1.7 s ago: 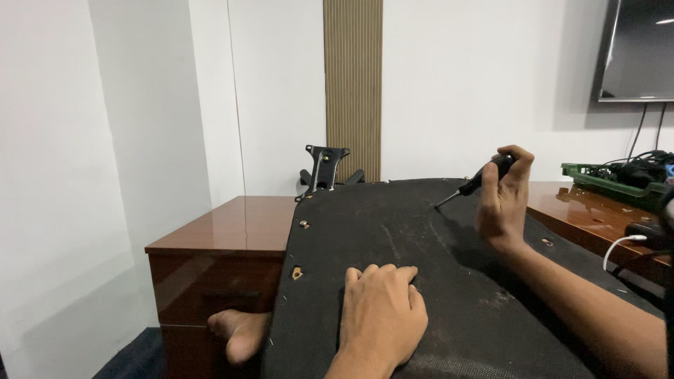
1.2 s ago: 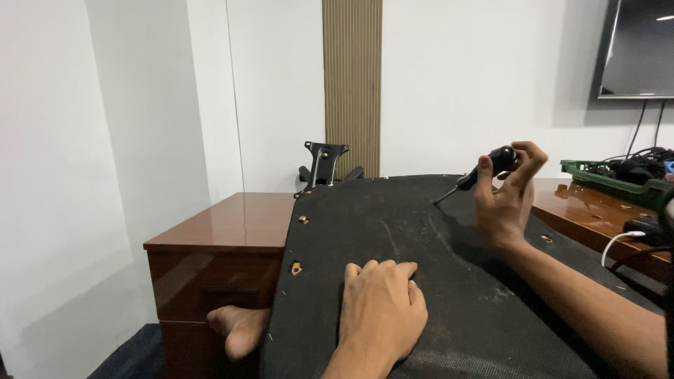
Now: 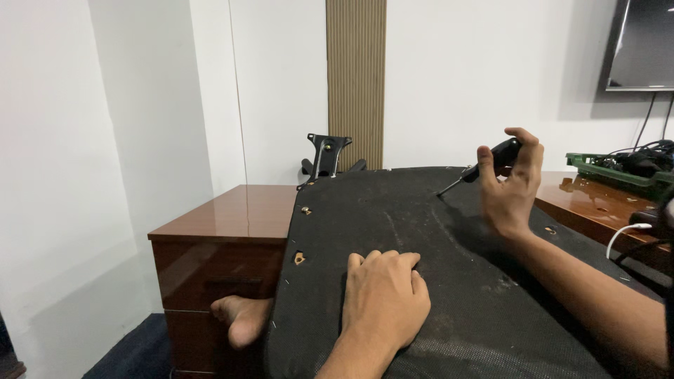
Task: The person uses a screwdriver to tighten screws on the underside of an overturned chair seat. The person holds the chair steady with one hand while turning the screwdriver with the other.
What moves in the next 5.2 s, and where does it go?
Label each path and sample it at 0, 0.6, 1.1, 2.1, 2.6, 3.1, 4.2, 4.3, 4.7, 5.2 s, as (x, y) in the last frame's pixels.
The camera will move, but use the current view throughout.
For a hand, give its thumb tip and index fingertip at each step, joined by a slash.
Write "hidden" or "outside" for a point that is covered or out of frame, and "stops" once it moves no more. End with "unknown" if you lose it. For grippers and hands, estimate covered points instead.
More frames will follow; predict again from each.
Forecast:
black-handled screwdriver: (478, 168) (478, 166) (479, 165) (473, 166) (478, 167) (480, 170) (430, 178) (426, 177) (417, 171) (429, 182)
left hand: (416, 275)/(413, 264) (414, 273)/(412, 264) (416, 273)/(413, 265) (414, 273)/(413, 263) (415, 274)/(413, 264) (414, 275)/(412, 264) (415, 273)/(412, 264) (418, 274)/(415, 268) (465, 297)/(461, 297) (323, 269)/(274, 269)
right hand: (483, 151)/(511, 134) (493, 144)/(523, 128) (495, 150)/(518, 127) (485, 152)/(507, 124) (499, 152)/(516, 131) (497, 147)/(522, 132) (441, 165)/(470, 153) (434, 166)/(462, 155) (424, 162)/(453, 156) (438, 174)/(468, 167)

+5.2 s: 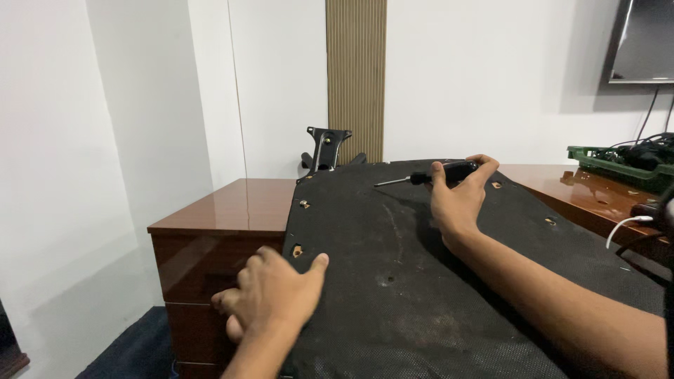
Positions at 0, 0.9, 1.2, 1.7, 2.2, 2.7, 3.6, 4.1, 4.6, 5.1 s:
black-handled screwdriver: (428, 177) (434, 170) (434, 167) (426, 160) (434, 164) (437, 167) stops
black chair seat: (451, 261) (460, 260) (458, 264) (468, 265) stops
left hand: (320, 265)/(270, 264) (349, 265)/(304, 256) (418, 287)/(391, 262) (458, 294)/(436, 276) (450, 287)/(434, 264) (420, 275)/(422, 250) (416, 277)/(425, 264) (395, 247)/(403, 241) (406, 256)/(397, 227) (406, 256)/(397, 227)
right hand: (437, 169)/(468, 162) (445, 156)/(474, 148) (439, 150)/(476, 137) (430, 145)/(462, 116) (446, 145)/(470, 128) (451, 147)/(468, 135) (457, 143)/(467, 140) (463, 146)/(469, 139) (454, 139)/(467, 133) (460, 139)/(475, 136)

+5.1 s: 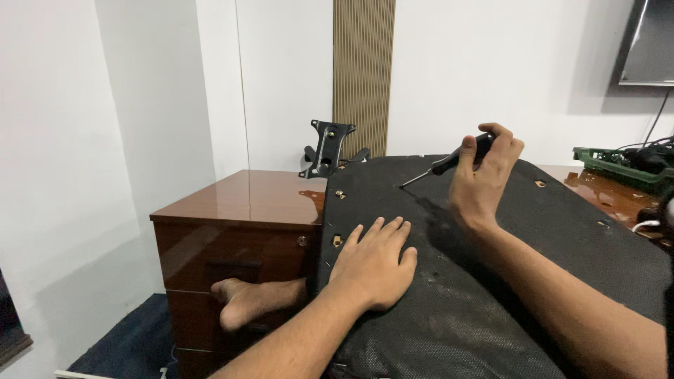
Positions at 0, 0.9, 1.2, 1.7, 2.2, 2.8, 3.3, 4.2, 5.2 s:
right hand: (470, 134)/(486, 131) (463, 135)/(472, 132) (470, 138)/(480, 120) (465, 136)/(485, 120) (462, 134)/(476, 122) (468, 140)/(483, 128) (468, 141)/(486, 123) (461, 139)/(483, 127) (460, 140)/(476, 131)

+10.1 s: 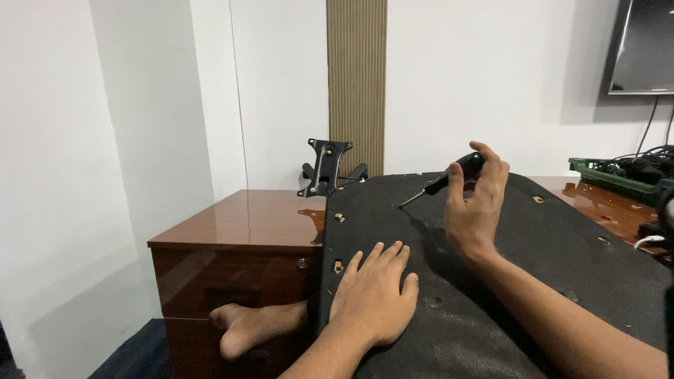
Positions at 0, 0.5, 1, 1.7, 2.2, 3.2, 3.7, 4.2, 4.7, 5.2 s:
black-handled screwdriver: (440, 182) (440, 183) (443, 183) (446, 183) (446, 183) (444, 183) (444, 179) (442, 183) (437, 184) (404, 209)
small metal screw: hidden hidden hidden hidden hidden hidden hidden (352, 235) (336, 246) (327, 249)
left hand: (411, 277)/(399, 249) (411, 277)/(400, 248) (412, 276)/(400, 247) (412, 275)/(400, 246) (410, 274)/(400, 246) (399, 261)/(403, 261) (373, 225)/(379, 219) (353, 239)/(354, 234) (337, 249)/(332, 250) (331, 252)/(326, 241)
right hand: (459, 166)/(481, 148) (459, 165)/(475, 150) (460, 166)/(482, 151) (475, 165)/(485, 149) (470, 169)/(491, 145) (457, 168)/(495, 148) (457, 159)/(492, 152) (455, 161)/(488, 154) (450, 165)/(485, 157) (423, 190)/(445, 186)

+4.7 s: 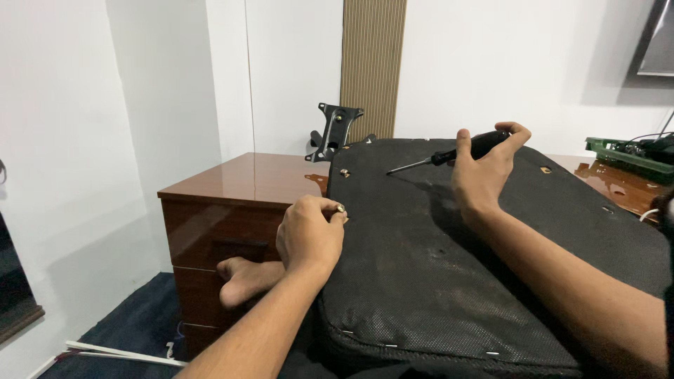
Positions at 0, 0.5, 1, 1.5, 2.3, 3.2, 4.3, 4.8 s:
black-handled screwdriver: (448, 156) (412, 182) (411, 186) (399, 179) (397, 173) (392, 168) (398, 180) (388, 175)
small metal screw: (341, 210) (332, 212) (345, 217) (336, 219) (342, 219) (340, 220) (334, 220) (328, 220)
left hand: (342, 213)/(337, 214) (336, 215)/(332, 205) (352, 221)/(350, 211) (342, 224)/(340, 216) (345, 224)/(338, 220) (342, 224)/(337, 224) (338, 225)/(336, 230) (334, 220)/(329, 225)
right hand: (463, 137)/(501, 130) (432, 162)/(455, 161) (432, 170)/(454, 161) (416, 158)/(423, 164) (397, 168)/(444, 149) (398, 145)/(402, 154) (410, 152)/(394, 165) (378, 176)/(371, 181)

